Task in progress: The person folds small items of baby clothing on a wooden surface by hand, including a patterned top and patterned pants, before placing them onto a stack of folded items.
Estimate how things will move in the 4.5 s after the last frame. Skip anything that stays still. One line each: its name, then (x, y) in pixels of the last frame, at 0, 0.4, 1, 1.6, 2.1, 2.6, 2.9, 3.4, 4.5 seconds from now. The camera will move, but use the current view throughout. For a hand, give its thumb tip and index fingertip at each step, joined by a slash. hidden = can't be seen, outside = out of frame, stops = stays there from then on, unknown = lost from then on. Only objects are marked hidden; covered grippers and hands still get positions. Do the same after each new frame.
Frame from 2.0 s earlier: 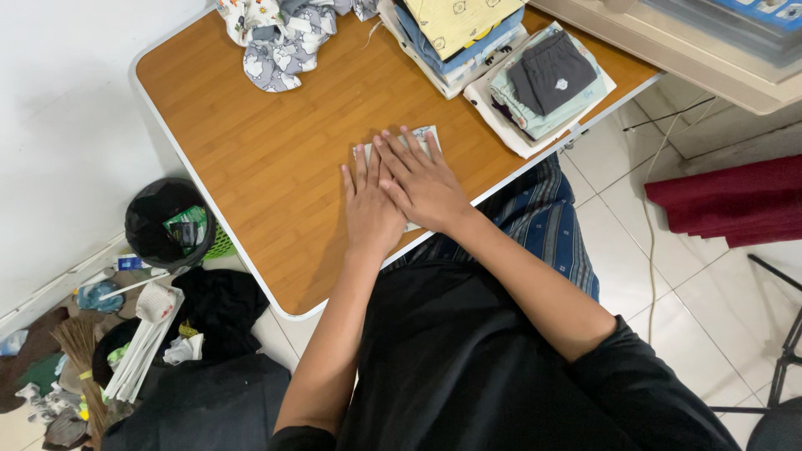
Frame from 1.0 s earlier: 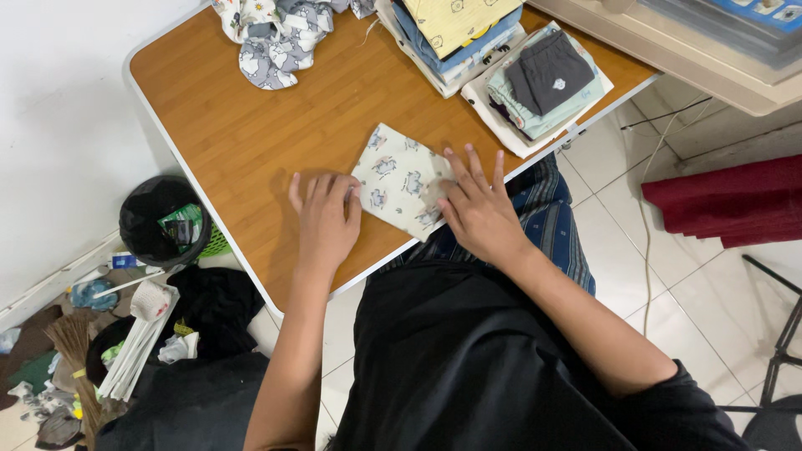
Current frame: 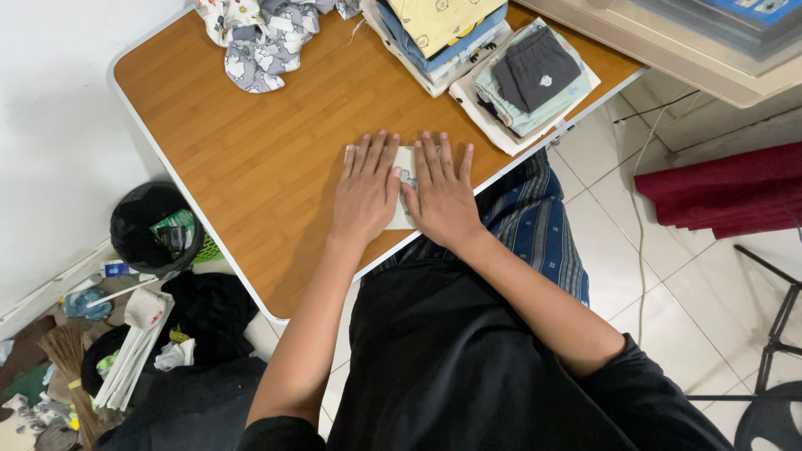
left hand: (398, 171)/(394, 137) (369, 187)/(352, 155) (368, 186)/(354, 152) (422, 168)/(406, 130) (370, 188)/(357, 153) (372, 191)/(360, 155) (373, 189)/(360, 153) (399, 174)/(390, 144) (374, 183)/(366, 150)
right hand: (406, 186)/(422, 142) (391, 179)/(398, 139) (396, 179)/(404, 137) (400, 190)/(402, 140) (393, 180)/(400, 140) (374, 194)/(379, 150) (396, 188)/(400, 145) (403, 186)/(399, 144) (429, 181)/(431, 142)

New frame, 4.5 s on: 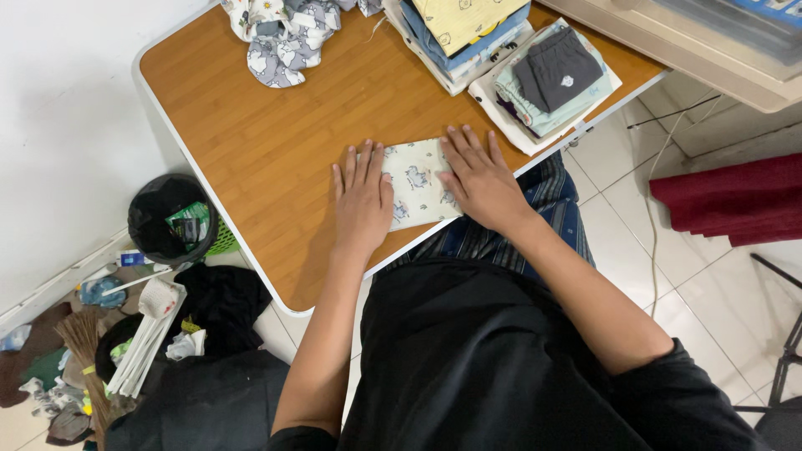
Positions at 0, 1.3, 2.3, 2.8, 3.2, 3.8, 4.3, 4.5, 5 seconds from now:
cream elephant-print buttoned baby top: (410, 185) (408, 198) (392, 157) (394, 170) (392, 179) (392, 187) stops
left hand: (386, 178)/(379, 146) (388, 149)/(387, 144) (356, 196)/(356, 187) (380, 217)/(384, 197) (365, 204)/(364, 186) (381, 203)/(363, 168) (402, 177)/(385, 147) (412, 168)/(391, 136) (379, 192)/(365, 157)
right hand: (442, 177)/(444, 138) (440, 158)/(444, 149) (428, 199)/(422, 186) (445, 168)/(422, 155) (433, 216)/(420, 192) (379, 199)/(376, 153) (399, 183)/(394, 142) (399, 185)/(392, 143) (391, 180)/(392, 142)

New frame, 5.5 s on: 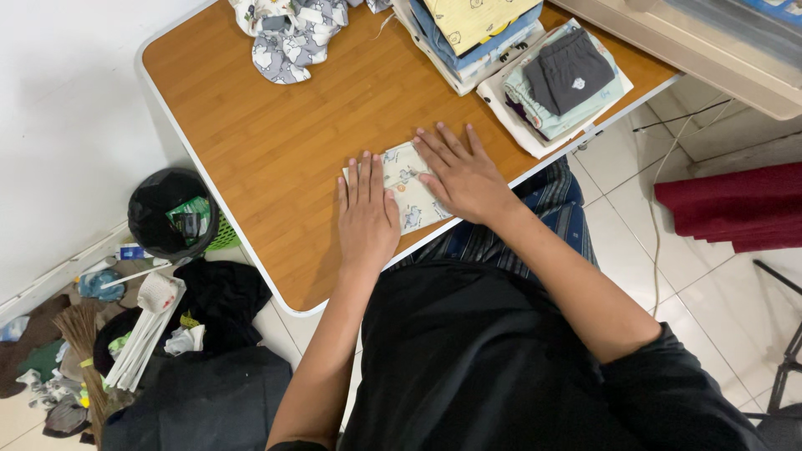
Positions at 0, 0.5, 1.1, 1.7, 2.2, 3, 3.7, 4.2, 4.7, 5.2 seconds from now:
left hand: (388, 192)/(374, 157) (387, 192)/(374, 157) (423, 167)/(398, 137) (385, 189)/(371, 156) (387, 188)/(371, 155) (394, 186)/(367, 153) (376, 214)/(374, 212) (409, 188)/(397, 142) (399, 199)/(379, 157) (405, 195)/(393, 155)
right hand: (421, 178)/(418, 139) (393, 188)/(388, 150) (418, 175)/(415, 141) (391, 182)/(391, 144) (406, 183)/(406, 143) (408, 182)/(406, 143) (436, 205)/(434, 188) (408, 190)/(413, 140) (430, 194)/(437, 145) (416, 205)/(416, 159)

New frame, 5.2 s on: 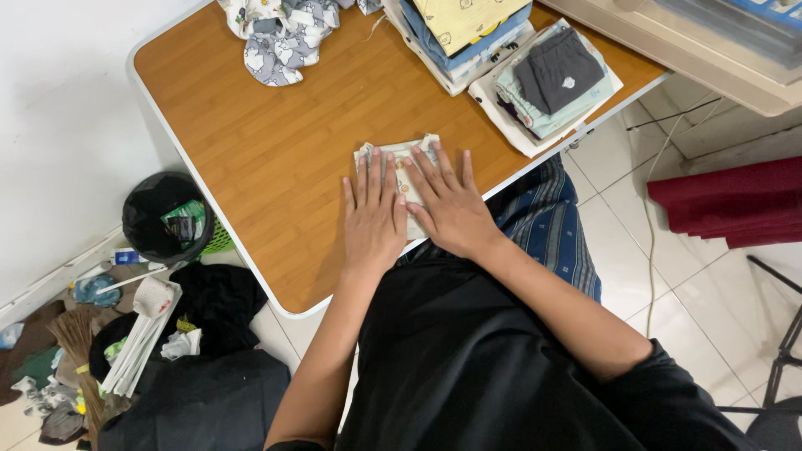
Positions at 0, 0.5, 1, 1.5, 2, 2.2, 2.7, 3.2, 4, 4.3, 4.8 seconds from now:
left hand: (399, 196)/(387, 156) (378, 210)/(361, 172) (364, 185)/(358, 156) (371, 162)/(357, 150) (368, 153)/(359, 147) (366, 152)/(356, 145) (361, 158)/(353, 150) (363, 160)/(350, 142) (382, 199)/(360, 162) (392, 196)/(368, 159) (357, 173)/(351, 147)
right hand: (410, 205)/(410, 160) (437, 191)/(444, 148) (439, 177)/(438, 143) (427, 152)/(433, 136) (427, 143)/(428, 133) (429, 147)/(431, 129) (422, 139)/(427, 128) (428, 147)/(425, 121) (423, 184)/(431, 140) (405, 195)/(410, 148) (438, 166)/(442, 129)

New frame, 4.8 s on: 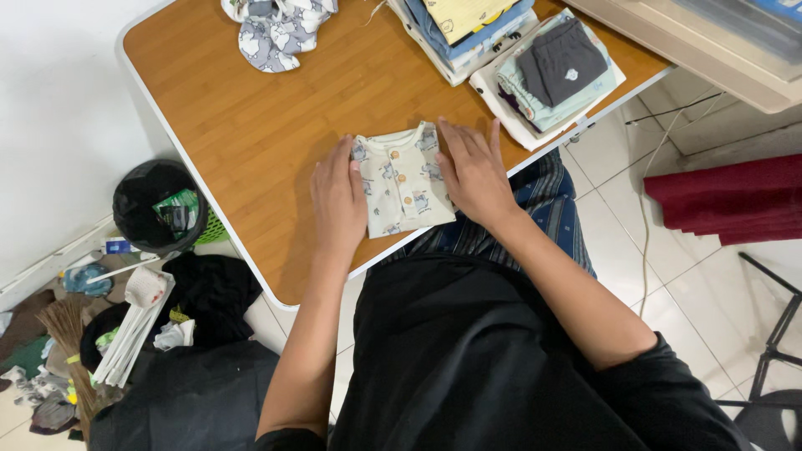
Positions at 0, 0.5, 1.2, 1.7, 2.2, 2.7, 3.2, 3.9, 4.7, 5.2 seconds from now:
cream elephant-print buttoned baby top: (402, 182) (403, 177) (404, 177) (410, 163) (457, 91) outside outside outside outside outside
left hand: (356, 164)/(350, 137) (361, 147)/(354, 134) (368, 164)/(366, 158) (385, 169)/(378, 134) (434, 105)/(422, 56) outside outside outside outside (421, 80)/(427, 68)
right hand: (440, 158)/(444, 119) (425, 137)/(432, 117) (430, 156)/(431, 142) (445, 156)/(432, 105) (496, 65)/(486, 24) outside outside outside outside (432, 73)/(418, 47)

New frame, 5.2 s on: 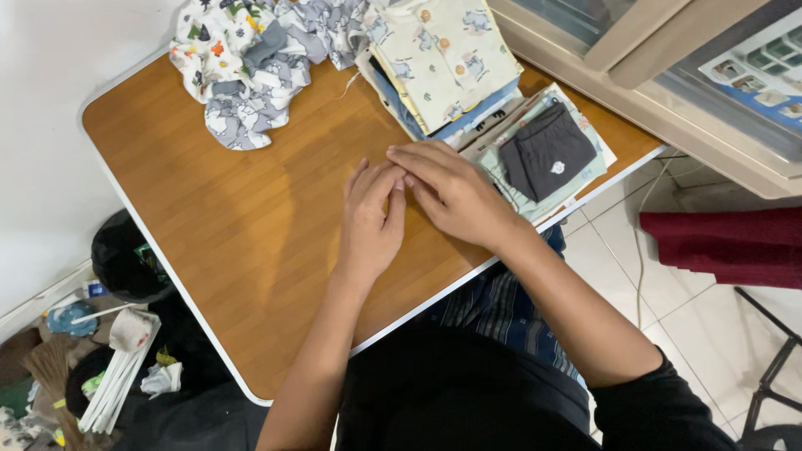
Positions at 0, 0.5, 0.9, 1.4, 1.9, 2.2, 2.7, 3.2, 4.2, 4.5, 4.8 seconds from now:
white colorful-print baby pants with grey cuffs: (219, 43) (219, 43) (219, 43) (214, 55) (334, 189) (362, 232) (384, 225) (381, 276) (352, 245) (337, 253) (327, 258)
left hand: (398, 182)/(404, 167) (320, 178)/(328, 163) (218, 85)/(164, 59) (186, 90)/(179, 82) (364, 284)/(354, 264) (381, 324)/(385, 313) (329, 303)/(341, 296) (413, 345)/(403, 287) (301, 286)/(318, 258) (249, 288)/(263, 263) (281, 294)/(286, 271)
right hand: (409, 180)/(393, 153) (355, 202)/(344, 167) (354, 198)/(345, 161) (353, 202)/(342, 164) (390, 271)/(355, 187) (419, 293)/(388, 242) (440, 257)/(423, 242) (441, 321)/(420, 331) (400, 287)/(382, 268) (442, 239)/(428, 240) (382, 302)/(384, 267)

